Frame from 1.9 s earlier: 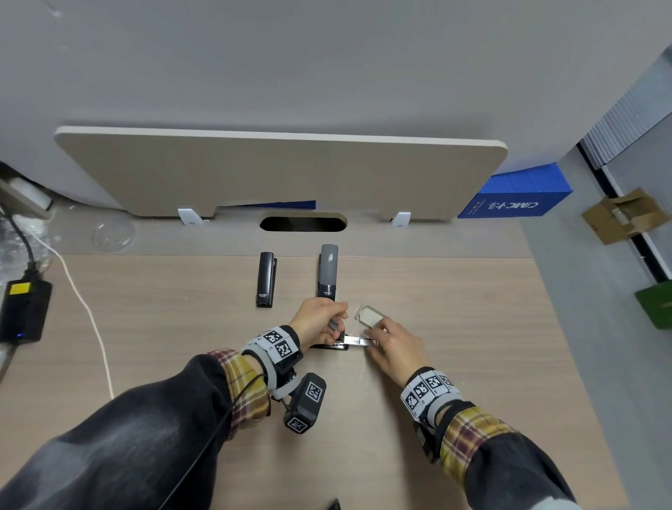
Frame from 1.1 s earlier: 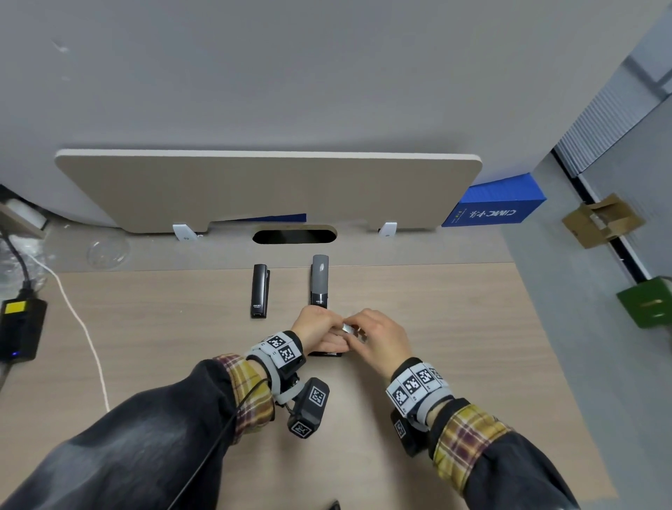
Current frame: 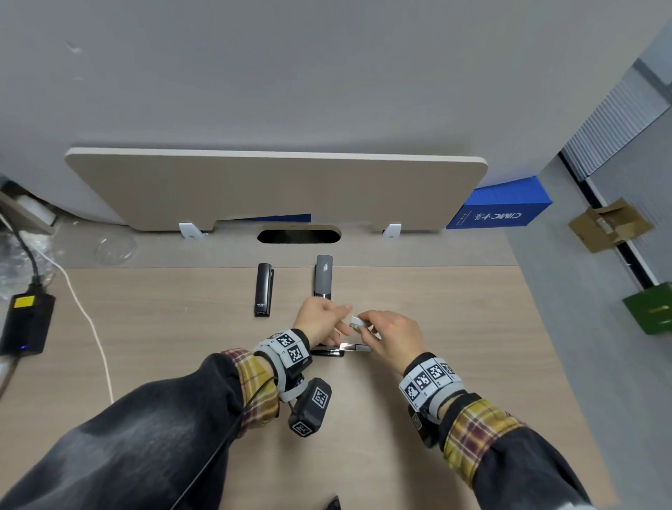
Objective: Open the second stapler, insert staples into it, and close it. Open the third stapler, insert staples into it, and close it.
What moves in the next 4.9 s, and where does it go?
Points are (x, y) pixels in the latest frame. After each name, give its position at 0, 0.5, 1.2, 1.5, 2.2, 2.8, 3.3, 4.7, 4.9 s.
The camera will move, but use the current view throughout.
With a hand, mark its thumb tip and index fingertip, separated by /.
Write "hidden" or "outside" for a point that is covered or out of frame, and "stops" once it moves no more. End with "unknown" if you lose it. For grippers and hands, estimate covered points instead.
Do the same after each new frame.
black stapler with sliding metal tray: (326, 351) (320, 340) (319, 341) (319, 341) (318, 341) (317, 339) (316, 339) (303, 283) (304, 283)
strip of silver staples: (356, 327) (348, 345) (346, 346) (346, 346) hidden hidden hidden hidden hidden
left hand: (350, 304)/(345, 316) (321, 354)/(333, 338) (322, 352)/(330, 338) (322, 354)/(330, 338) (323, 358)/(333, 342) (324, 353)/(333, 337) (317, 354)/(321, 342) (314, 270)/(301, 271) (297, 266)/(289, 263)
right hand: (361, 327)/(362, 326) (355, 345)/(357, 345) (351, 351)/(349, 346) (357, 354)/(354, 353) (358, 354)/(347, 348) (347, 358)/(338, 348) (348, 353)/(338, 343) (345, 304)/(334, 305) (335, 303)/(325, 304)

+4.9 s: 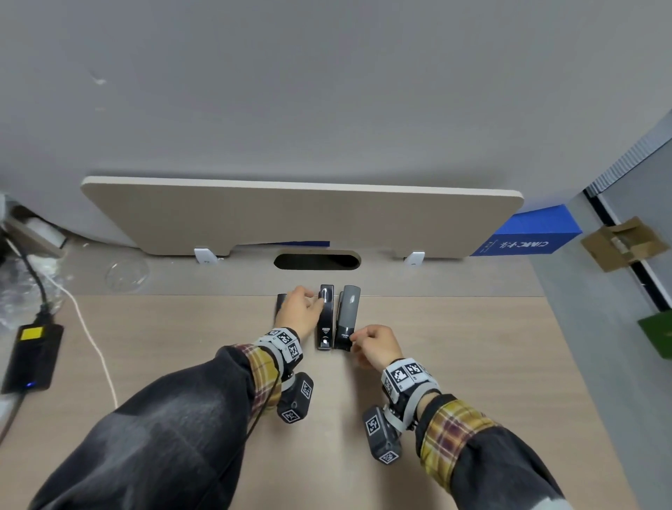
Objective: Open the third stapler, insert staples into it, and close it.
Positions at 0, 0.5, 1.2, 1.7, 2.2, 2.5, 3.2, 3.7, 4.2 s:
small black flip-top stapler: (280, 312) (291, 352) (348, 394) (326, 402) stops
small red and white staple box: (416, 383) (416, 383) (416, 383) (416, 383) (406, 378) (407, 379) (412, 392) (410, 385) (409, 399)
left hand: (320, 300)/(311, 296) (279, 358)/(286, 349) (358, 408)/(348, 401) (291, 398)/(296, 388) (330, 383)/(339, 377) (354, 382)/(363, 386) (377, 368)/(381, 366) (387, 379)/(387, 368) (372, 379)/(380, 383)
right hand: (360, 341)/(351, 342) (367, 369)/(355, 371) (367, 413)/(373, 407) (364, 415)/(372, 409) (402, 389)/(416, 364) (403, 384)/(412, 374) (406, 398)/(406, 378) (407, 390)/(406, 371) (398, 405)/(401, 384)

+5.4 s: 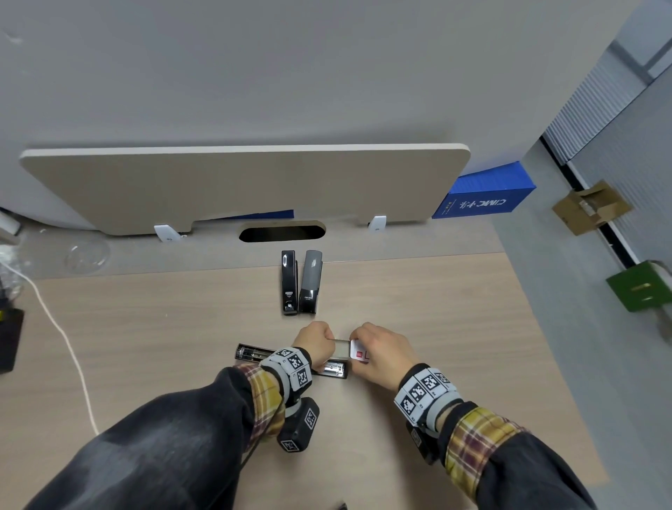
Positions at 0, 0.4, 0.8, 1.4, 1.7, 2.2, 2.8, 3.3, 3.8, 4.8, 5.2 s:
small red and white staple box: (355, 350) (340, 334) (339, 323) (331, 328) (338, 316) (360, 312) (357, 312) (357, 316) (358, 319) (348, 343) (351, 336)
strip of silver staples: hidden hidden (323, 331) (324, 325) (324, 323) (324, 318) hidden hidden hidden hidden hidden
left hand: (324, 342)/(333, 344) (324, 315)/(336, 320) (326, 315)/(328, 317) (317, 302)/(337, 312) (320, 300)/(340, 308) (333, 304)/(336, 305) (319, 304)/(328, 305) (330, 309)/(328, 311) (317, 303)/(319, 307) (342, 327)/(322, 326) (347, 327)/(333, 328)
right hand: (349, 359)/(353, 343) (364, 347)/(357, 334) (364, 326)/(354, 331) (352, 329)/(348, 335) (358, 321)/(353, 328) (366, 327)/(364, 309) (359, 326)/(359, 308) (360, 329)/(360, 312) (357, 332)/(360, 315) (352, 357)/(344, 309) (337, 347)/(342, 295)

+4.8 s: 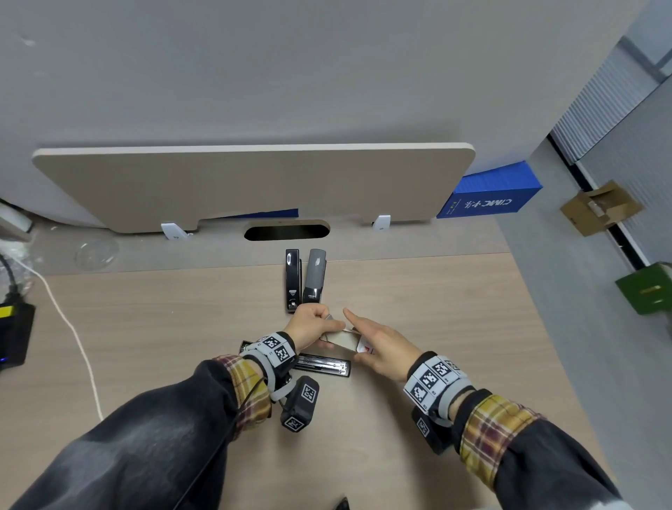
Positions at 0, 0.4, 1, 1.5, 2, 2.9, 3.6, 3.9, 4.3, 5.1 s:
small red and white staple box: (351, 341) (354, 335) (363, 324) (365, 325) (365, 323) (355, 326) stops
strip of silver staples: hidden hidden (315, 319) (326, 323) (324, 324) (322, 325) (336, 335) (335, 361) stops
left hand: (345, 325)/(325, 324) (350, 325)/(336, 326) (331, 305)/(330, 310) (339, 313)/(327, 317) (346, 314)/(335, 321) (327, 312)/(326, 322) (339, 330)/(338, 338) (317, 332)/(320, 341) (314, 347)/(317, 355) (308, 350)/(318, 355)
right hand: (355, 355)/(347, 308) (340, 345)/(345, 294) (363, 341)/(362, 320) (364, 342)/(362, 322) (362, 338)/(358, 318) (356, 338)/(364, 320) (338, 338)/(344, 338) (339, 363)/(339, 359) (338, 368)/(340, 364) (346, 364)/(346, 367)

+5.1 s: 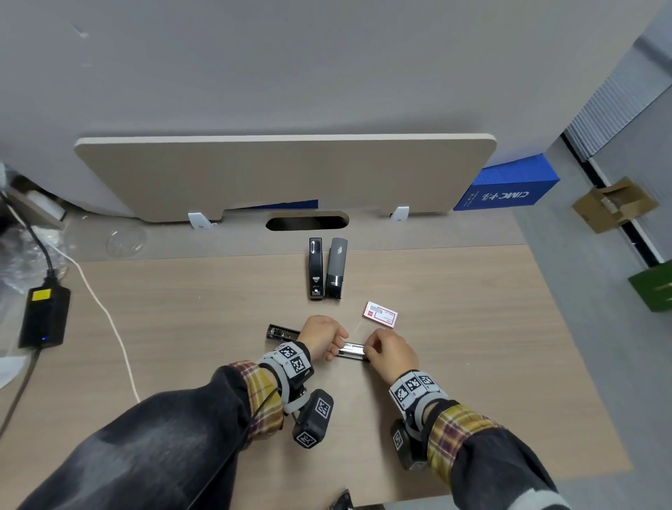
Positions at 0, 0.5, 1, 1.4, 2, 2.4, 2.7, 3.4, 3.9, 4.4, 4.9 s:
small black flip-top stapler: (318, 343) (318, 343) (318, 343) (318, 343) (318, 343) (318, 343) (318, 343) (322, 344) (324, 340) (341, 341) (344, 342)
strip of silver staples: (355, 348) (346, 335) (346, 342) (345, 339) (341, 347) (338, 346) (337, 345) hidden hidden hidden hidden
left hand: (333, 334)/(344, 338) (338, 344)/(353, 314) (344, 336)/(345, 335) (337, 330)/(338, 329) (323, 331)/(328, 333) (325, 330)/(329, 333) (321, 325)/(325, 328) (297, 295)/(302, 301) (321, 314)/(313, 321) (343, 345)/(348, 326) (348, 347)/(344, 333)
right hand: (369, 348)/(369, 350) (351, 343)/(339, 330) (350, 337)/(348, 348) (350, 342)/(352, 339) (346, 349)/(350, 349) (343, 348)/(347, 348) (346, 353)/(339, 346) (363, 354)/(362, 338) (359, 341)/(358, 340) (387, 348)/(378, 342) (390, 329)/(388, 322)

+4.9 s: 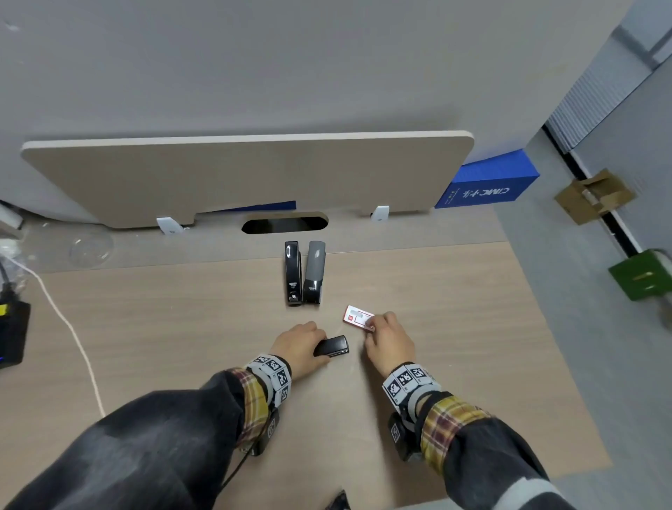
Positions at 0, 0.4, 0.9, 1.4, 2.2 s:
small black flip-top stapler: (324, 348) (296, 332) (251, 318) (266, 271) (265, 275)
small red and white staple box: (360, 319) (351, 312) (358, 287) (372, 285) (372, 285)
left hand: (327, 354)/(323, 340) (298, 339)/(289, 331) (259, 318)/(250, 315) (277, 264)/(263, 269) (274, 269)/(260, 275)
right hand: (370, 335)/(368, 326) (362, 327)/(345, 309) (355, 296)/(361, 284) (314, 269)/(325, 256) (310, 267)/(325, 262)

